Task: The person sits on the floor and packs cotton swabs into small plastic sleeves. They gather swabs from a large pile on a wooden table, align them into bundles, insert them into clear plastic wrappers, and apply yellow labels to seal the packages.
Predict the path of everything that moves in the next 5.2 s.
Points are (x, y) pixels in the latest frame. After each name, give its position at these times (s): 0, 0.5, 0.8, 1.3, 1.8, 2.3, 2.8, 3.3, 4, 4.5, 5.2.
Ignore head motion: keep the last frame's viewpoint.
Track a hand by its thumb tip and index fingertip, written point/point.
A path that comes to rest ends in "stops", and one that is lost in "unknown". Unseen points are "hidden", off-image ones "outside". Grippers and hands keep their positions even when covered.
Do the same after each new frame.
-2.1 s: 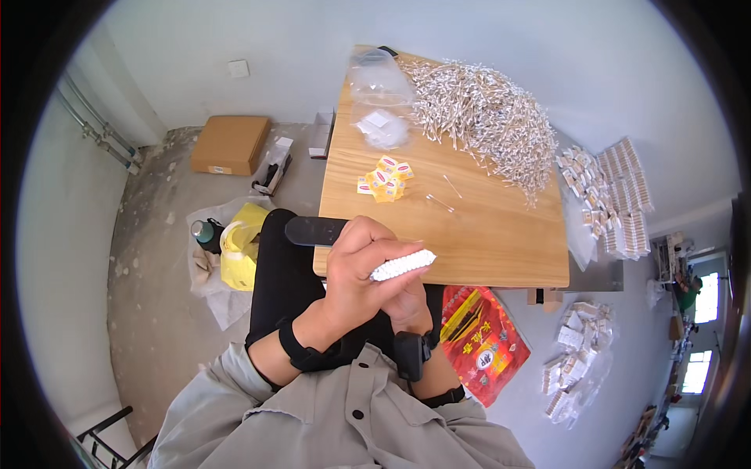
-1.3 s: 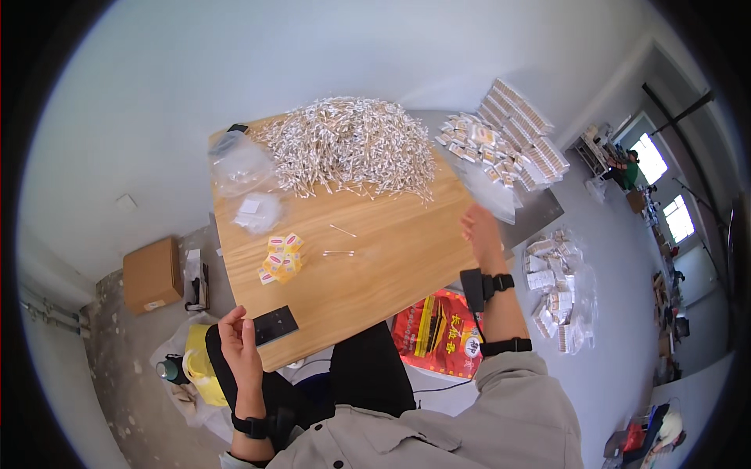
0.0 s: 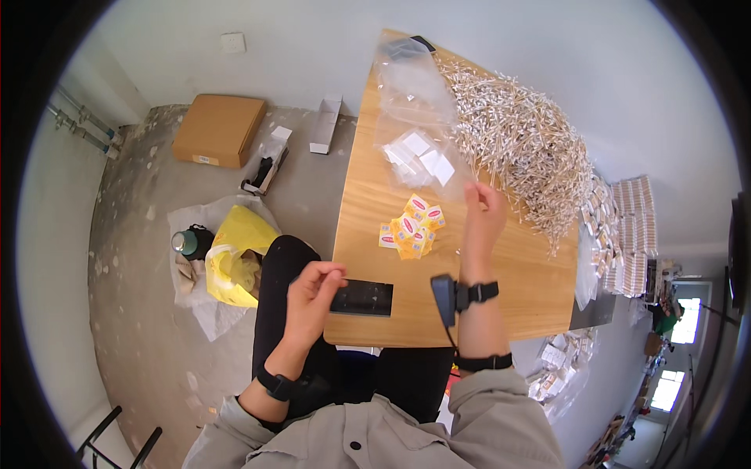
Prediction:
clear plastic sleeve: (460, 188) (371, 268) (367, 298) (353, 295) (347, 298) (354, 302) (361, 302) (370, 290) (343, 292) (338, 305) (276, 293)
yellow label: hidden (381, 267) (371, 304) hidden hidden hidden hidden (358, 290) (356, 295) (343, 305) (368, 287)
left hand: (337, 273)/(343, 268) (372, 267)/(381, 263) (365, 300)/(370, 294) (354, 286)/(356, 292) (348, 296)/(347, 300) (352, 298)/(349, 306) (361, 306)/(354, 312) (350, 294)/(348, 291) (340, 310)/(313, 256) (339, 323)/(349, 281) (280, 306)/(283, 267)
right hand: (468, 188)/(471, 187) (368, 312)/(373, 302) (379, 300)/(380, 293) (366, 301)/(369, 295) (356, 307)/(356, 295) (363, 310)/(358, 297) (374, 307)/(367, 302) (381, 299)/(372, 293) (366, 297)/(365, 296) (345, 309)/(347, 307) (376, 289)/(375, 288)

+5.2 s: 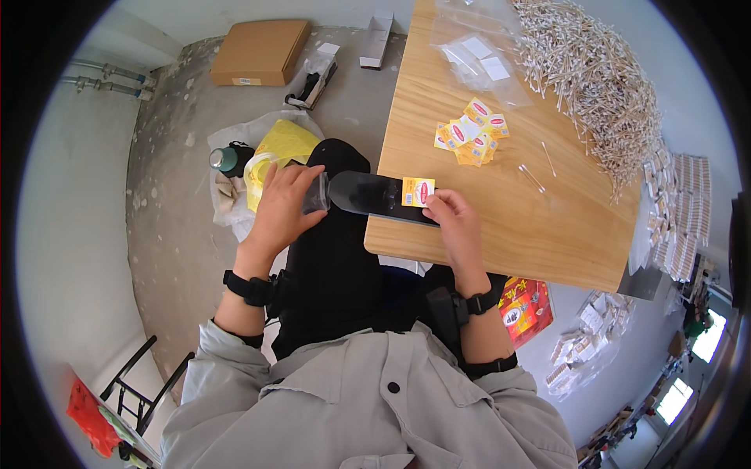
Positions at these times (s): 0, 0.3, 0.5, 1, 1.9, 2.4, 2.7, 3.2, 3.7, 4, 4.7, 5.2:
clear plastic sleeve: (312, 193) (340, 193) (362, 194) (363, 190) (369, 194) stops
yellow label: (418, 192) (418, 192) (426, 181) (478, 144) stops
bundle of cotton swabs: hidden hidden hidden hidden (573, 121) (544, 143) (522, 176) (514, 175) (517, 168) (521, 169) (519, 167) (514, 170)
left hand: (317, 211)/(323, 167) (338, 213)/(355, 163) (357, 216)/(378, 168) (379, 229)/(388, 183) (499, 219)/(511, 179) (500, 214)/(514, 177) (494, 217)/(509, 181) (478, 231)/(499, 193) (487, 195)/(493, 188) (488, 220)/(499, 182) (498, 237)/(511, 181) unknown
right hand: (427, 196)/(426, 196) (427, 197)/(426, 197) (436, 187)/(430, 187) (510, 155)/(517, 151) (559, 116)/(575, 114) (544, 152)/(547, 144) (539, 185)/(545, 174) (523, 186)/(530, 178) (525, 180)/(531, 174) (528, 184)/(537, 173) (530, 185)/(535, 181) (526, 178)/(532, 172)

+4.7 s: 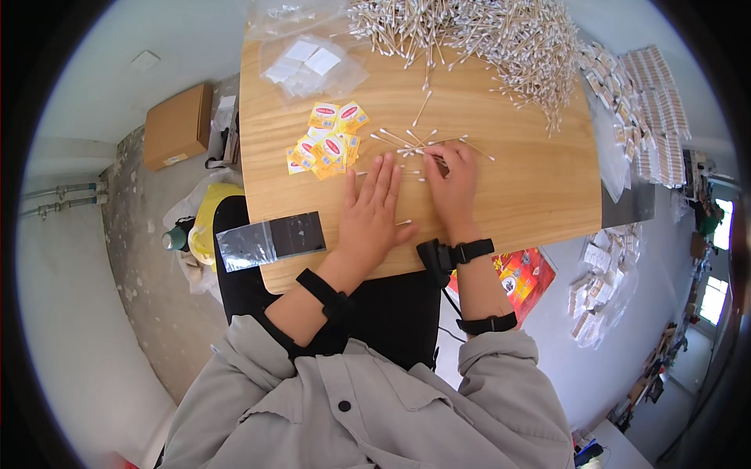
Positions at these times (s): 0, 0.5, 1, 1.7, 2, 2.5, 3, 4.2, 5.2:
bundle of cotton swabs: (405, 145) (400, 151) (400, 151) (391, 148) (393, 189) (392, 196) (393, 203) (387, 193) (387, 191)
right hand: (426, 159)/(430, 152) (418, 153)/(421, 144) (418, 144)/(419, 139) (392, 160)/(402, 147) (395, 190)/(397, 173) (397, 158)/(399, 152) (414, 158)/(417, 155) (406, 197)/(413, 192) (411, 190)/(413, 182)

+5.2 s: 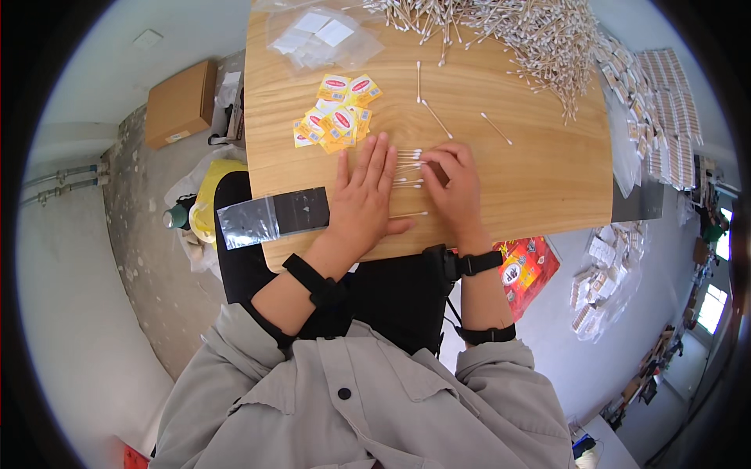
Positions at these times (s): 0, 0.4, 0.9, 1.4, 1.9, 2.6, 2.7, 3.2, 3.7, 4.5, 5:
bundle of cotton swabs: (399, 168) (398, 167) (402, 176) (394, 178) (392, 179) (392, 178) (391, 178) (370, 197) (364, 199) (360, 199) (358, 199)
single cotton swab: (437, 118) (437, 118) (437, 118) (437, 118) (437, 118) (437, 118) (437, 118) (437, 118) (437, 118) (393, 156) hidden
right hand: (424, 168)/(426, 160) (424, 167)/(433, 160) (457, 163)/(449, 148) (443, 165)/(430, 141) (414, 172)/(421, 150) (425, 164)/(436, 143) (419, 161)/(424, 140) (410, 179)/(405, 155) (397, 180)/(385, 156) (403, 159)/(404, 155) (391, 175)/(384, 159)

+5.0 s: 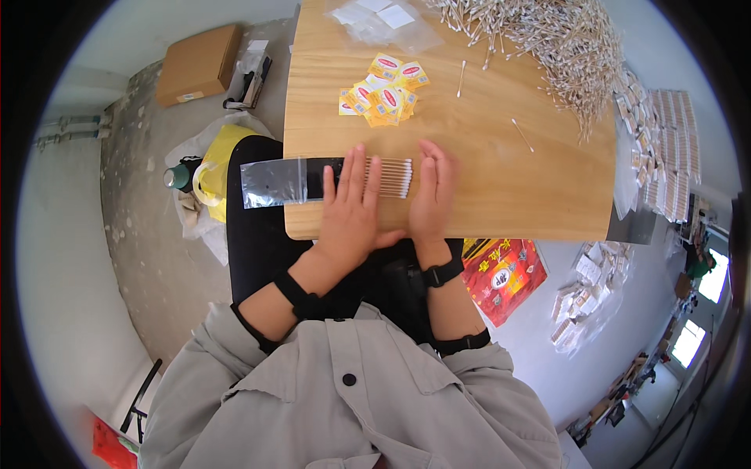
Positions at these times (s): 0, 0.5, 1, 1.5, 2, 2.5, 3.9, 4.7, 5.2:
bundle of cotton swabs: (388, 177) (382, 177) (375, 176) (352, 177) (349, 176) (347, 174) (344, 174) (321, 177) (313, 177)
left hand: (399, 231)/(372, 157) (383, 219)/(347, 152) (383, 223)/(360, 158) (372, 222)/(342, 156) (337, 200)/(321, 149) (305, 186)/(288, 180) (307, 177)/(297, 177) (305, 176)/(294, 176) (270, 160)/(247, 146)
right hand: (427, 159)/(420, 143) (418, 161)/(411, 138) (397, 161)/(398, 138) (386, 151)/(400, 118) (379, 147)/(379, 115) (374, 142)/(377, 114) (370, 142)/(373, 116) (342, 145)/(344, 117) (335, 143)/(334, 116)

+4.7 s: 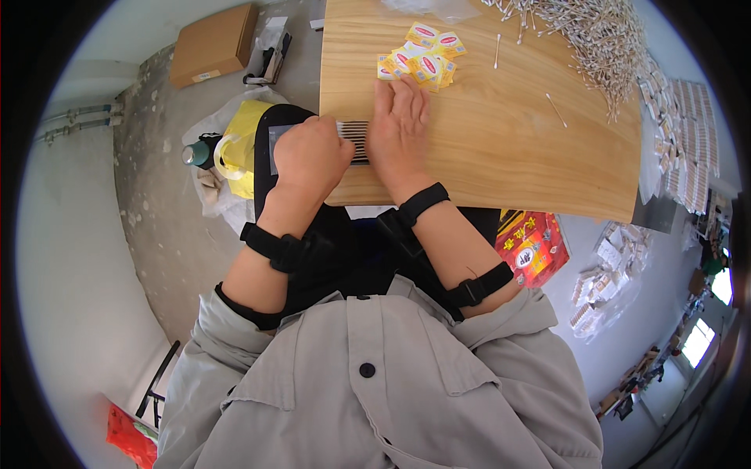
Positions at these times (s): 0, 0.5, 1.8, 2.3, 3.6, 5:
clear plastic sleeve: (303, 147) (311, 147) (330, 146) (329, 146) (328, 146) (333, 143)
yellow label: (428, 67) (428, 67) (428, 67) (428, 67) (432, 107) (337, 143)
bundle of cotton swabs: (357, 142) (349, 142) (353, 142) (339, 143) stops
left hand: (340, 140)/(328, 141) (303, 124)/(278, 110) (316, 133)/(317, 131) (313, 130)/(319, 131) (303, 132)/(309, 130) (298, 124)/(310, 132)
right hand: (379, 109)/(381, 81) (371, 108)/(371, 80) (377, 132)/(385, 107) (365, 120)/(373, 99) (442, 101)/(448, 100) (376, 118)/(377, 97)

